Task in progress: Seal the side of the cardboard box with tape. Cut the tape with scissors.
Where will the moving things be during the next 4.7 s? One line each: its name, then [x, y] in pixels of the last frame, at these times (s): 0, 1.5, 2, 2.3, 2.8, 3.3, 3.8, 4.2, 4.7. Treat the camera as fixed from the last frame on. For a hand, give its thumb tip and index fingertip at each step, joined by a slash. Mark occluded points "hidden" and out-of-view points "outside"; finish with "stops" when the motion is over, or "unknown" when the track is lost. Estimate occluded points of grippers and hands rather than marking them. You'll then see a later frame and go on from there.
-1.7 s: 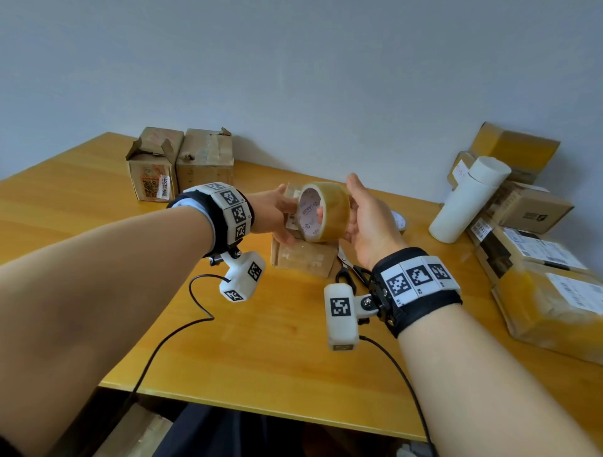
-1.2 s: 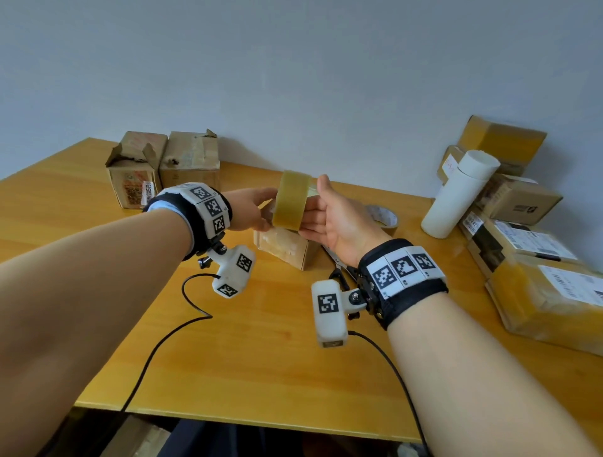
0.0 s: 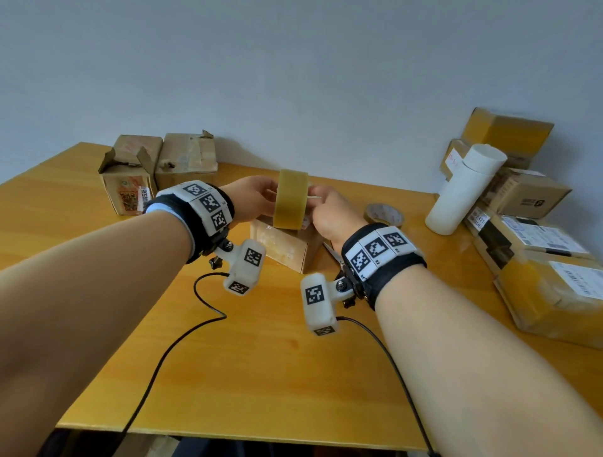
yellowish clear tape roll: [291, 200] [284, 210] [283, 208] [284, 209] [285, 206] [280, 195] [284, 192] [273, 179] [272, 178]
black-handled scissors: [334, 256] [334, 256] [334, 256] [343, 246] [361, 227] [360, 234] [345, 232] [340, 235] [374, 249]
left hand: [284, 214]/[290, 198] [278, 212]/[290, 199] [278, 216]/[291, 203] [276, 218]/[293, 209] [275, 198]/[291, 191] [272, 200]/[280, 199] [282, 199]/[285, 199] [277, 193]/[278, 197] [280, 186]/[283, 193]
right hand: [309, 210]/[295, 192] [313, 219]/[304, 216] [350, 250]/[354, 247] unknown

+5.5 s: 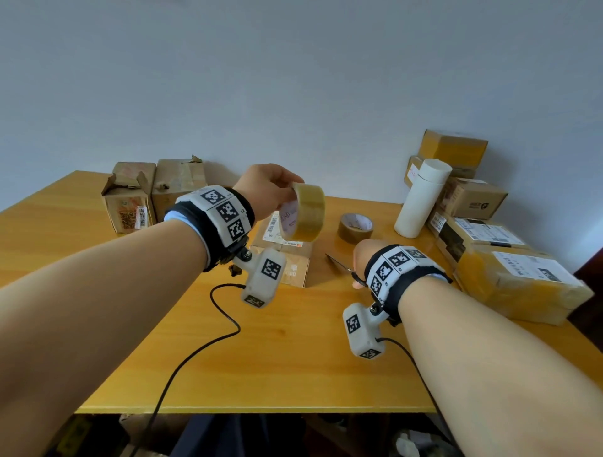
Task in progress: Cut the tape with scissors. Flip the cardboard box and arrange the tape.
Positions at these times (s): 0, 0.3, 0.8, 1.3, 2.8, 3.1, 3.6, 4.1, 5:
yellowish clear tape roll: [302, 212] [307, 216] [300, 217] [302, 206] [312, 205] [314, 190] [326, 208] hidden hidden
black-handled scissors: [351, 272] [337, 269] stops
left hand: [295, 194]/[302, 186] [303, 194]/[312, 186] [302, 201]/[277, 164] [293, 201]/[291, 179] [329, 227]/[311, 188] [331, 215]/[305, 165] [282, 249]/[278, 213] [281, 260]/[278, 217] [251, 259]/[278, 221]
right hand: [355, 268]/[359, 263] [329, 187]/[325, 211] [305, 208]/[307, 188] [297, 211]/[303, 177] [309, 191]/[316, 191] [316, 185]/[317, 185] [342, 190]/[342, 191] [333, 236]/[334, 227] [286, 226]/[303, 226]

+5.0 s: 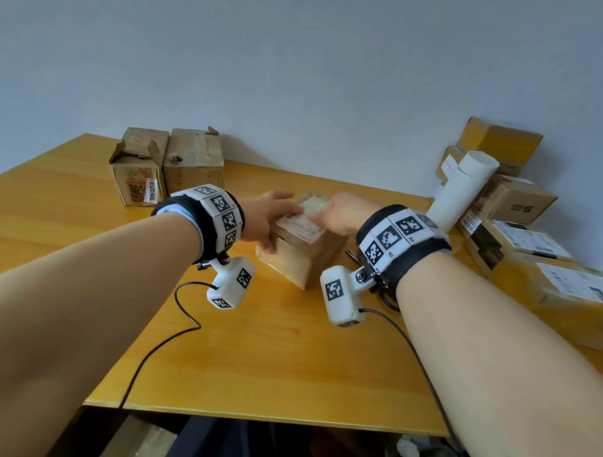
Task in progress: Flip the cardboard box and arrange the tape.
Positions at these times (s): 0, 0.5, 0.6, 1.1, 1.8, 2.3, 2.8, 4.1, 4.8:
small cardboard box with white shipping label: [301, 241] [293, 238] [287, 242] [300, 240] [309, 234] [306, 219] [296, 221] [287, 254] [317, 253]
left hand: [267, 248]/[299, 208] [302, 259]/[270, 175] [299, 262]/[272, 178] [289, 260]/[282, 178] [281, 261]/[285, 198] [328, 236]/[309, 152] [300, 236]/[296, 170] [299, 259]/[279, 202] [301, 264]/[316, 212]
right hand: [309, 214]/[327, 215] [289, 182]/[308, 182] [283, 186]/[298, 189] [306, 200]/[314, 200] [335, 174]/[339, 193] [298, 128]/[308, 150] [310, 139]/[314, 162] [287, 214]/[300, 212] [329, 206]/[335, 214]

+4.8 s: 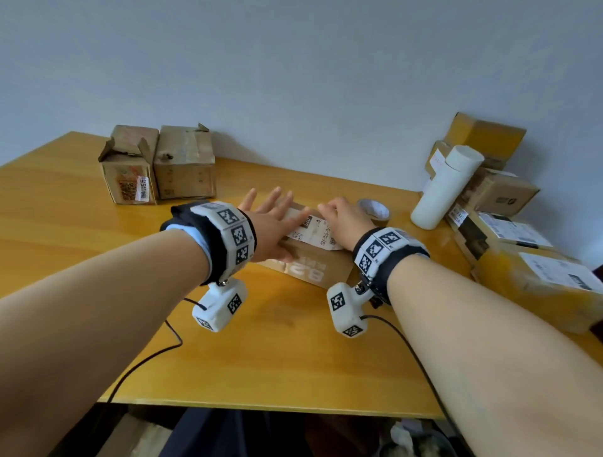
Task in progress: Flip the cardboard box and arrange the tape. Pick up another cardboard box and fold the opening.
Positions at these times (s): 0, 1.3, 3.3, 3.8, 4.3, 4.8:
small cardboard box with white shipping label: [309, 247] [299, 215] [301, 162] [320, 167] stops
worn cardboard box with old tape and torn corner: [186, 162] [186, 162] [186, 162] [187, 149] [271, 197] [279, 200]
left hand: [294, 258]/[307, 207] [307, 199]/[289, 177] [265, 175]/[270, 168] [195, 182]/[195, 152] [265, 175]/[280, 173] [252, 210]/[281, 186]
right hand: [320, 201]/[327, 208] [335, 137]/[331, 147] [311, 165]/[315, 166] [266, 188]/[262, 194] [305, 173]/[311, 192] [312, 179]/[319, 201]

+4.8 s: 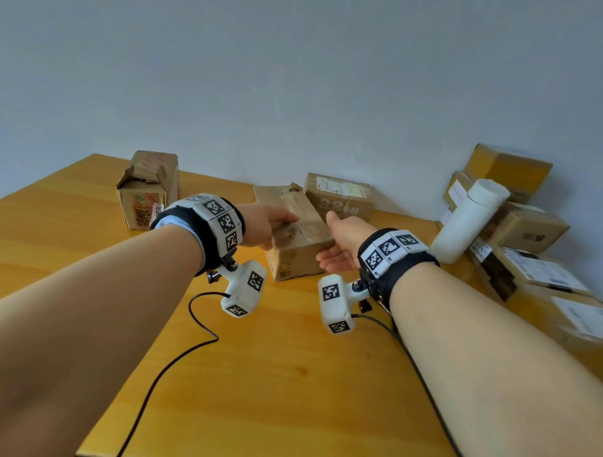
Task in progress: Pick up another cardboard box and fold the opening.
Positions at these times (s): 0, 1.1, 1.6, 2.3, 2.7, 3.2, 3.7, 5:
left hand: [266, 243]/[296, 218] [277, 237]/[301, 221] [294, 229]/[301, 226] [297, 233]/[302, 226] [291, 230]/[303, 226] [295, 240]/[305, 223] [281, 238]/[270, 201] [299, 212]/[300, 200]
right hand: [329, 211]/[335, 233] [296, 238]/[309, 238] [300, 231]/[304, 230] [298, 229]/[305, 237] [294, 228]/[305, 238] [308, 217]/[310, 227] [302, 227]/[301, 223] [362, 283]/[368, 269]

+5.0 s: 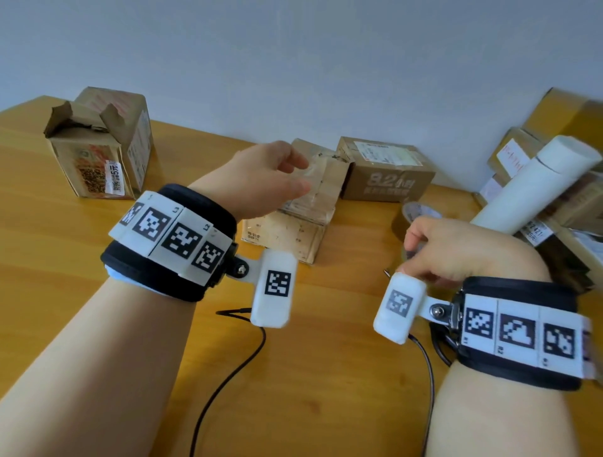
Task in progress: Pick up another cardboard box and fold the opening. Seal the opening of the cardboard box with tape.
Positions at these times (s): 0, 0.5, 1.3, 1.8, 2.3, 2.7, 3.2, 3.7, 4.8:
yellowish clear tape roll: hidden [369, 217] [362, 198] [355, 200] [357, 193] [359, 211] [372, 228] [357, 221] [304, 161]
worn cardboard box with old tape and torn corner: [298, 201] [291, 206] [291, 206] [291, 206] [291, 206] [291, 206] [285, 199] [294, 207] [294, 207]
left hand: [312, 177]/[312, 159] [343, 192]/[358, 164] [349, 183]/[340, 176] [325, 176]/[346, 166] [322, 144]/[321, 142] [308, 135]/[312, 144] [252, 170]/[254, 119] [292, 119]/[294, 148] [257, 165]/[250, 167]
right hand: [394, 276]/[402, 258] [378, 201]/[386, 177] [398, 144]/[368, 188] [368, 155]/[343, 184] [351, 153]/[344, 174] [330, 156]/[334, 145] [340, 174]/[345, 190] [312, 173]/[319, 184] [312, 169]/[324, 125]

